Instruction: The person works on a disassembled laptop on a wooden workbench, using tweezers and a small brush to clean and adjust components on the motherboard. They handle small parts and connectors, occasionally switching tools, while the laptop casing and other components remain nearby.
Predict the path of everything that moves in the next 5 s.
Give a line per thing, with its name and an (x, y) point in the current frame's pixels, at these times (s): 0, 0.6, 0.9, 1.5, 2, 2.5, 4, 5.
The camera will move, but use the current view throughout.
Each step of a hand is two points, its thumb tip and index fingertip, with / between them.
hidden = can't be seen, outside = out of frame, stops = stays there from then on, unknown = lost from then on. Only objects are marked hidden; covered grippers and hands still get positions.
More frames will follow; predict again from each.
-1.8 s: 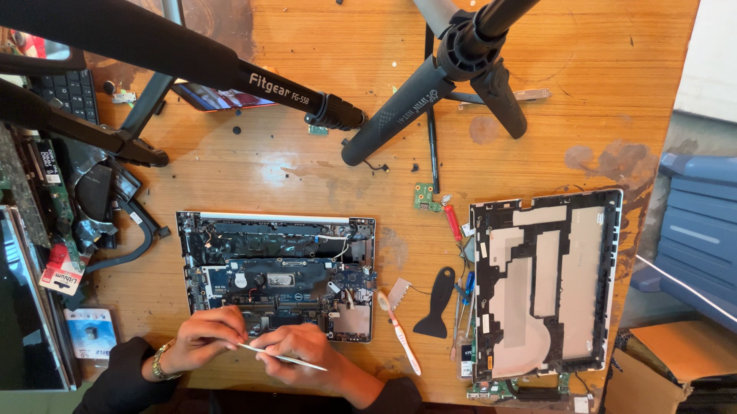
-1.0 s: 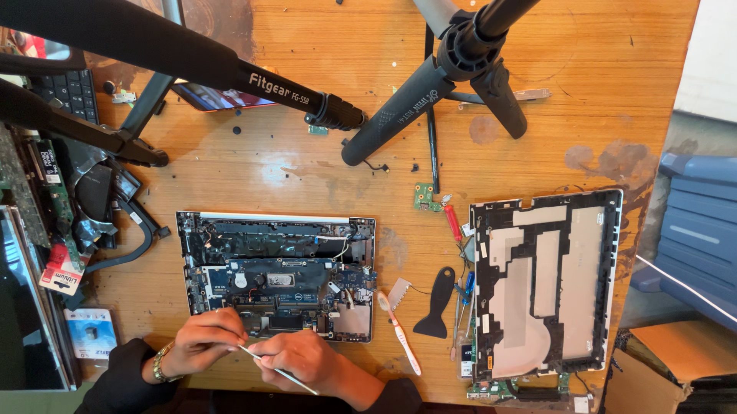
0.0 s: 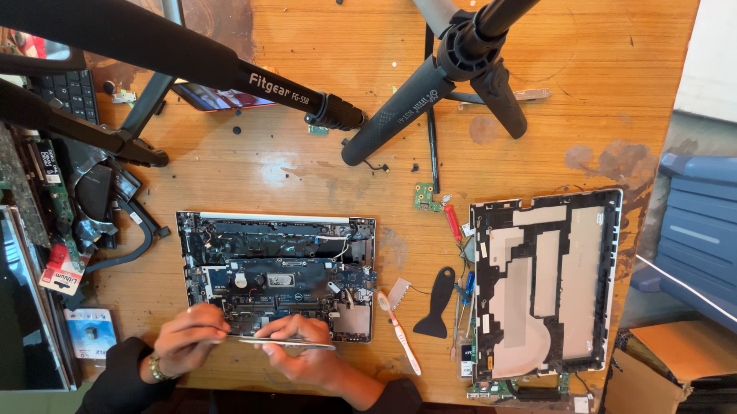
metal tweezers: (286, 343) (281, 346) (290, 351) (290, 341) (411, 345) (425, 331) hidden (425, 336)
small flat razor blade: (397, 292) (397, 292) (397, 292) (397, 292) (397, 292) (397, 292) (402, 307) hidden
left hand: (222, 337)/(221, 333) (232, 335)/(230, 334) (202, 320)/(202, 320) (181, 331)/(179, 335) (85, 319)/(61, 307) (241, 296)/(231, 269) (242, 299)/(229, 300) (244, 286)/(243, 274)
right hand: (266, 347)/(280, 338) (259, 352)/(270, 341) (271, 354)/(284, 345) (266, 349)/(279, 342) (409, 329)/(413, 317) (431, 332)/(431, 318) (407, 313)/(421, 305) (264, 286)/(249, 264)

